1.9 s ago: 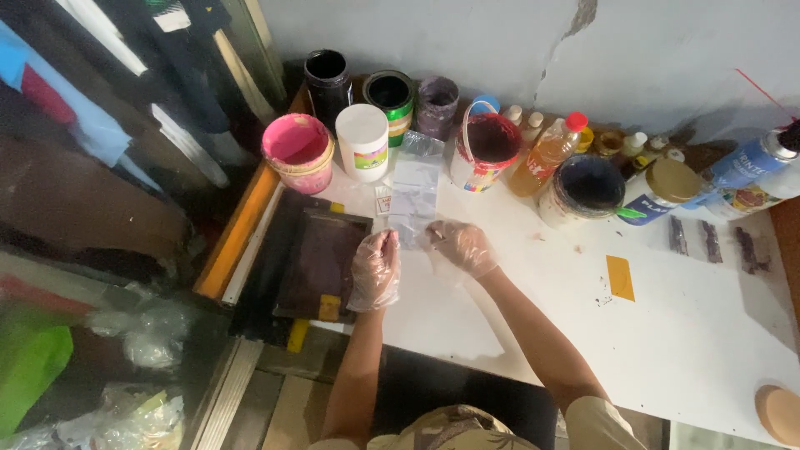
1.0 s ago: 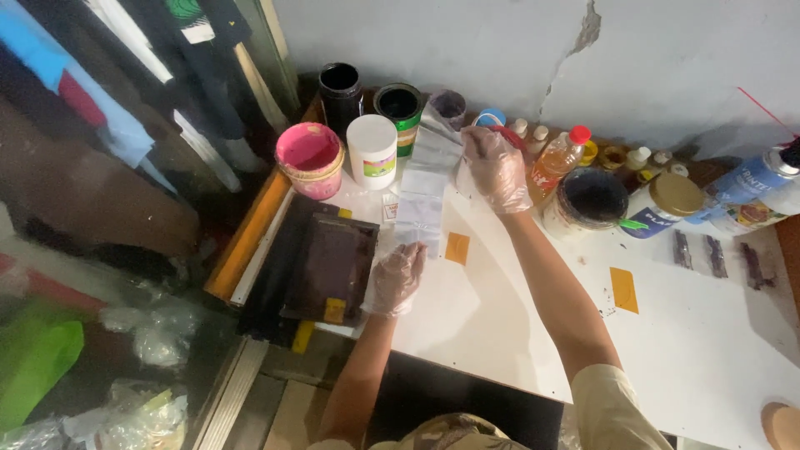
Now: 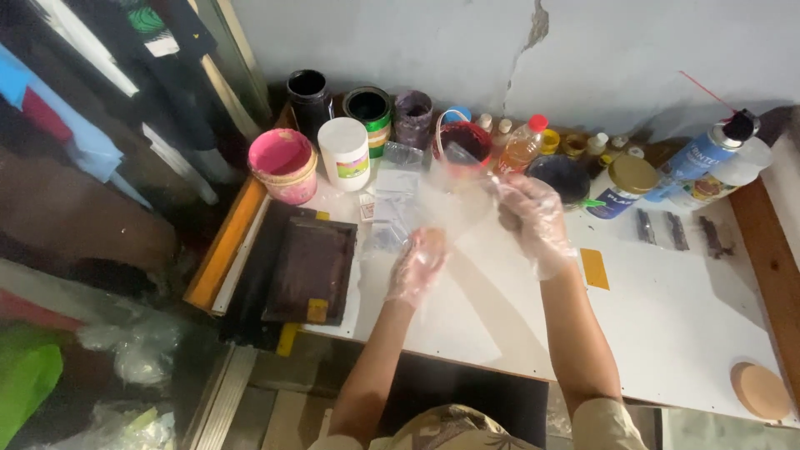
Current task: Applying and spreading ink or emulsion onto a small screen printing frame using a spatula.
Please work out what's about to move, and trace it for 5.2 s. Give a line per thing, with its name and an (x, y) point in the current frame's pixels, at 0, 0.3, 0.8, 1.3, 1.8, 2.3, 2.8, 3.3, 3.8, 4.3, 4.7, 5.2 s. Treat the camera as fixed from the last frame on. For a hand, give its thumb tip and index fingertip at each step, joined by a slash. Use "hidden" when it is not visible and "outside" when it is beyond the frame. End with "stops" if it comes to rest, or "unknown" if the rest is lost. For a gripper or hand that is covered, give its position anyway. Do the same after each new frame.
clear plastic strip: (462, 188) (507, 196) (504, 245) (509, 255) (523, 249) (513, 249) (512, 248) (517, 249) stops
left hand: (413, 238)/(419, 230) (398, 239)/(392, 233) (400, 236)/(399, 231) (449, 232)/(445, 233) (460, 236)/(455, 236) (458, 236)/(452, 238) (459, 237)/(453, 239) (463, 240)/(454, 236) (460, 240)/(452, 227) stops
right hand: (500, 191)/(499, 187) (531, 215)/(531, 210) (542, 236)/(538, 236) (579, 257)/(579, 261) (606, 264)/(595, 270) (575, 261)/(586, 264) (579, 259)/(592, 266) (600, 261)/(604, 263) (617, 262)/(615, 263) (612, 263)/(607, 262) stops

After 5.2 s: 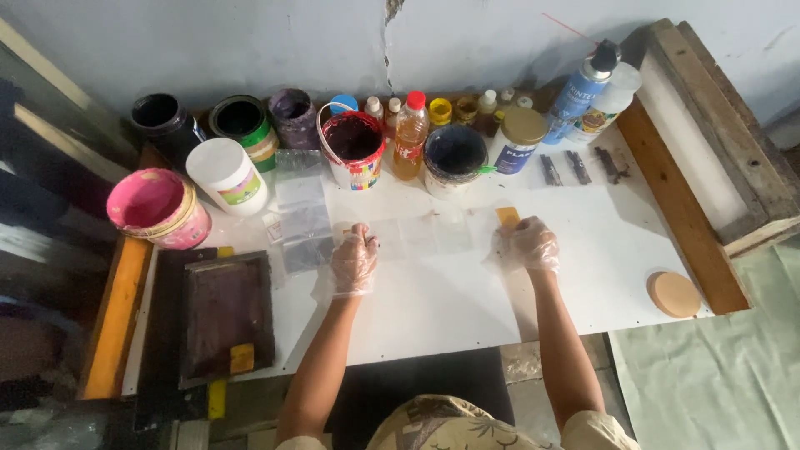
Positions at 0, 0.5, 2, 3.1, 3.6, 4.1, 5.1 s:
clear plastic strip: (436, 233) (436, 233) (410, 237) stops
left hand: (375, 240)/(366, 233) (373, 238)/(364, 234) (368, 237)/(367, 237) (391, 261)/(380, 278) (365, 254)/(353, 239) (190, 320)/(154, 319) (170, 336)/(151, 341)
right hand: (522, 229)/(516, 228) (513, 231)/(514, 227) (539, 230)/(539, 227) (523, 254)/(522, 249) (458, 216)/(466, 215) (278, 307)/(285, 301) (238, 320)/(261, 311)

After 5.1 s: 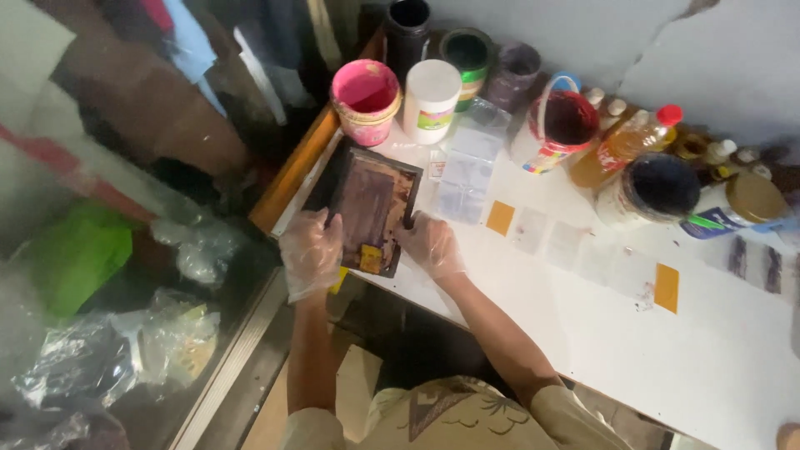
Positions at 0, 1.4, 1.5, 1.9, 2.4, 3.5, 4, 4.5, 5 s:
small black screen printing frame: (371, 212) (584, 269) (584, 269) (621, 268) (635, 274) (636, 269) (631, 268) (641, 268) (648, 270)
green-handled spatula: (698, 221) (707, 222) (706, 219) (714, 202) (714, 202) (714, 202) (714, 202) (714, 202) (733, 180)
small yellow squeegee: (370, 259) (578, 312) (578, 312) (620, 311) (634, 315) (640, 310) stops
left hand: (337, 212)/(330, 208) (557, 263)/(545, 258) (557, 263)/(545, 259) (587, 263)/(577, 261) (604, 271)/(590, 270) (604, 270)/(587, 263) (603, 271)/(583, 264) (609, 282)/(587, 260) (609, 321)/(617, 295)
right hand: (392, 230)/(408, 232) (681, 225)/(709, 206) (680, 220)/(704, 204) (695, 240)/(719, 238) (663, 296)/(668, 297) (669, 286)/(675, 289) (664, 288)/(670, 290) (732, 273)/(731, 272) (704, 171)/(711, 180)

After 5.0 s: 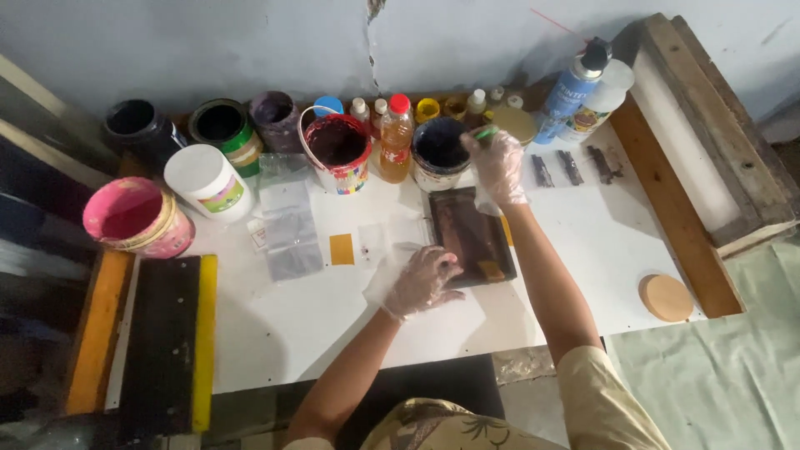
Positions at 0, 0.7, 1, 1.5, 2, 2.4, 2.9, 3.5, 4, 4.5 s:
green-handled spatula: (482, 132) (506, 133) (512, 143) (536, 157) (517, 229) (505, 237) (503, 242) (504, 239) (520, 228) (527, 161)
right hand: (460, 136)/(471, 139) (523, 115)/(516, 134) (532, 119)/(518, 137) (571, 147)/(558, 163) (523, 217)/(515, 220) (500, 231)/(497, 225) (497, 232)/(497, 231) (497, 228)/(500, 228) (529, 218)/(515, 226) (529, 159)/(520, 168)

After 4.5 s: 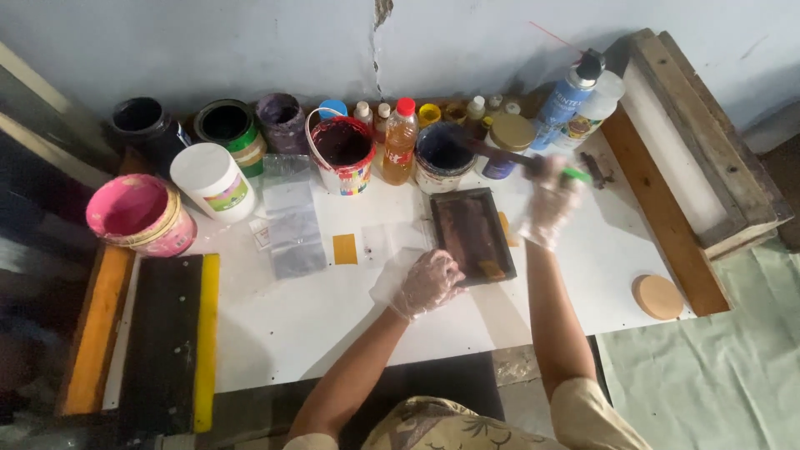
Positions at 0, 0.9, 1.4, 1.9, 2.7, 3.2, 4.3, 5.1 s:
green-handled spatula: (530, 162) (476, 161) stops
small yellow squeegee: (490, 269) (492, 263) (495, 255) (488, 213) (466, 208) (473, 228) (472, 203) (481, 241)
right hand: (534, 159)/(524, 168) (492, 286)/(490, 261) (497, 259)/(499, 252) (488, 218)/(486, 211) (465, 214)/(467, 206) (476, 244)/(478, 240) (466, 208)/(466, 202) (478, 249)/(477, 249)

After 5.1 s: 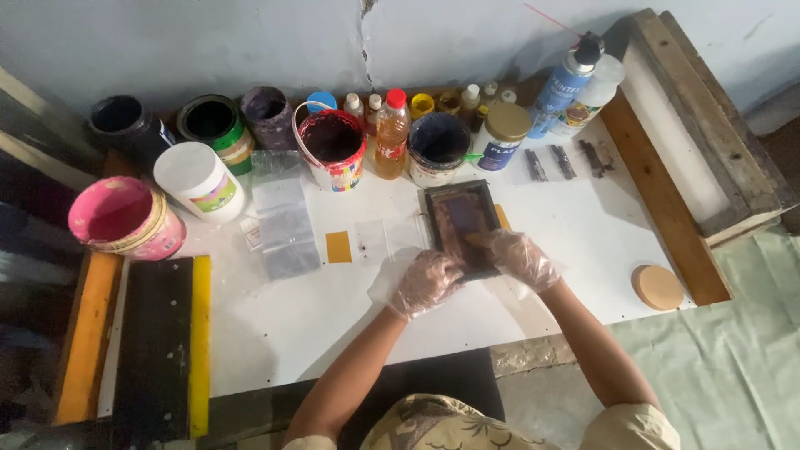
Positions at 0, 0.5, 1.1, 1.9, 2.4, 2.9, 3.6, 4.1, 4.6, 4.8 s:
small yellow squeegee: (478, 240) (488, 227) (468, 220) (497, 248) (463, 211) (480, 249) (484, 263) stops
right hand: (474, 249)/(473, 247) (476, 239)/(474, 228) (458, 223)/(461, 217) (488, 259)/(489, 251) (456, 217)/(456, 210) (484, 262)/(481, 251) (475, 278)/(480, 270) (492, 273)/(491, 265) (491, 275)/(492, 269) (493, 266)/(492, 262)

